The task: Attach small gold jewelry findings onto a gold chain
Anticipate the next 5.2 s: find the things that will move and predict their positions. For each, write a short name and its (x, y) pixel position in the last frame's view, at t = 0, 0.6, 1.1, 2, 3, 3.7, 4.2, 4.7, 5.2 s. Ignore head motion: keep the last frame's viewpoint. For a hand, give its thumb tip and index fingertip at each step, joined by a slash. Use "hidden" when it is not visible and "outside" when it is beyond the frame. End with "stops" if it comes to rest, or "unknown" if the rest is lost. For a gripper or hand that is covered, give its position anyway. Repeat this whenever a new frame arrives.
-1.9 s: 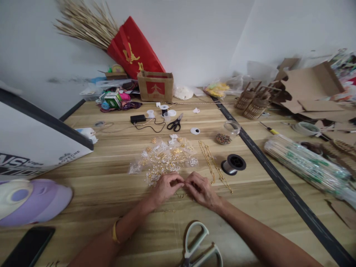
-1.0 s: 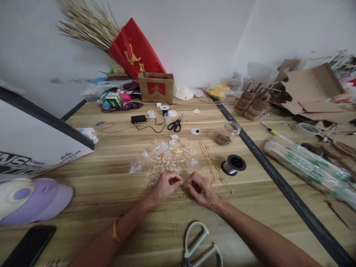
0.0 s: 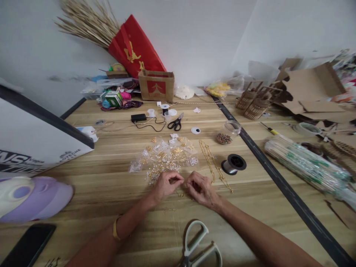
left hand: (182, 181)/(184, 184) (183, 182)/(184, 185) (184, 182)/(184, 185) (183, 185)/(182, 189) (182, 182)/(184, 186) (183, 182)/(186, 185) (184, 183)/(186, 187) (187, 191)/(188, 193) (187, 186)/(190, 183)
right hand: (189, 184)/(188, 188) (188, 184)/(188, 187) (187, 183)/(187, 186) (187, 184)/(187, 188) (187, 181)/(187, 183) (186, 182)/(183, 182) (189, 178)/(189, 181) (194, 174)/(194, 177) (194, 176)/(194, 179)

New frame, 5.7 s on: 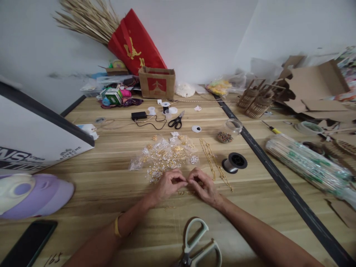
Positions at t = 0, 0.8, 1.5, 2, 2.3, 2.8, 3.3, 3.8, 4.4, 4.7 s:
thin gold beaded chain: (182, 193) (181, 192) (179, 193) (180, 193) (180, 193) (180, 193) (183, 192) (191, 188) (190, 188) (188, 187)
left hand: (189, 183)/(187, 185) (186, 178)/(184, 179) (181, 173)/(181, 176) (186, 182)/(185, 185) (186, 181)/(185, 185) (183, 180)/(183, 184) (186, 183)/(186, 184) (188, 194)/(187, 195) (187, 191)/(185, 195) (183, 188)/(183, 191)
right hand: (190, 181)/(191, 183) (186, 180)/(186, 182) (188, 179)/(188, 183) (183, 186)/(186, 181) (185, 184)/(185, 183) (186, 183)/(185, 185) (191, 175)/(192, 178) (200, 165)/(200, 168) stops

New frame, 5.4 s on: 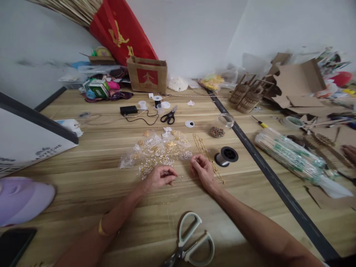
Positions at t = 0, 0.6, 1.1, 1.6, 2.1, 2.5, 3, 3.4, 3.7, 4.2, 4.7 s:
thin gold beaded chain: (176, 180) (178, 181) (179, 183) (180, 184) (180, 186) (180, 186) (180, 187) (180, 188) (181, 187) (180, 186) (177, 190)
left hand: (178, 179)/(176, 178) (174, 184)/(182, 180) (173, 186)/(185, 184) (176, 187)/(186, 185) (175, 188)/(189, 187) (174, 185)/(187, 184) (173, 185)/(187, 187) (174, 188)/(183, 189) (177, 190)/(175, 191) (175, 190)/(174, 195) (168, 197)/(168, 200)
right hand: (191, 159)/(192, 163) (192, 159)/(193, 163) (192, 159)/(193, 163) (192, 159)/(193, 162) (191, 160)/(192, 163) (190, 161)/(191, 164) (190, 161)/(191, 164) (190, 162)/(191, 164) (190, 161)/(191, 164) (190, 161)/(191, 164) (186, 168)/(187, 171)

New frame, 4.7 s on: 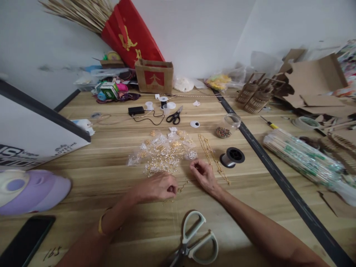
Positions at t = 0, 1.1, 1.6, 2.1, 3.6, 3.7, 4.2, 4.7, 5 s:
thin gold beaded chain: (181, 188) (180, 190) (179, 189) (184, 183) (188, 183) stops
left hand: (172, 194)/(172, 197) (171, 201)/(170, 203) (168, 201)/(172, 204) (180, 190)/(179, 195) (187, 180)/(188, 183) (185, 181)/(189, 184) (189, 185)/(190, 186) stops

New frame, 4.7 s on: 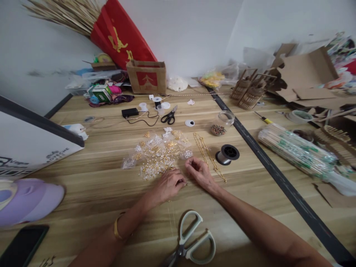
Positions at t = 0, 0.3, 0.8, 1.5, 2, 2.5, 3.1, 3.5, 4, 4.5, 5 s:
thin gold beaded chain: (185, 185) (185, 185) (178, 189) (174, 190) stops
left hand: (185, 184)/(184, 187) (185, 183)/(184, 187) (180, 178)/(185, 179) (155, 168)/(158, 169) (154, 171)/(157, 174) (152, 167)/(157, 168) (155, 171)/(156, 174) (154, 170)/(157, 173) (147, 166)/(149, 168) (161, 171)/(163, 172) (166, 170)/(166, 173)

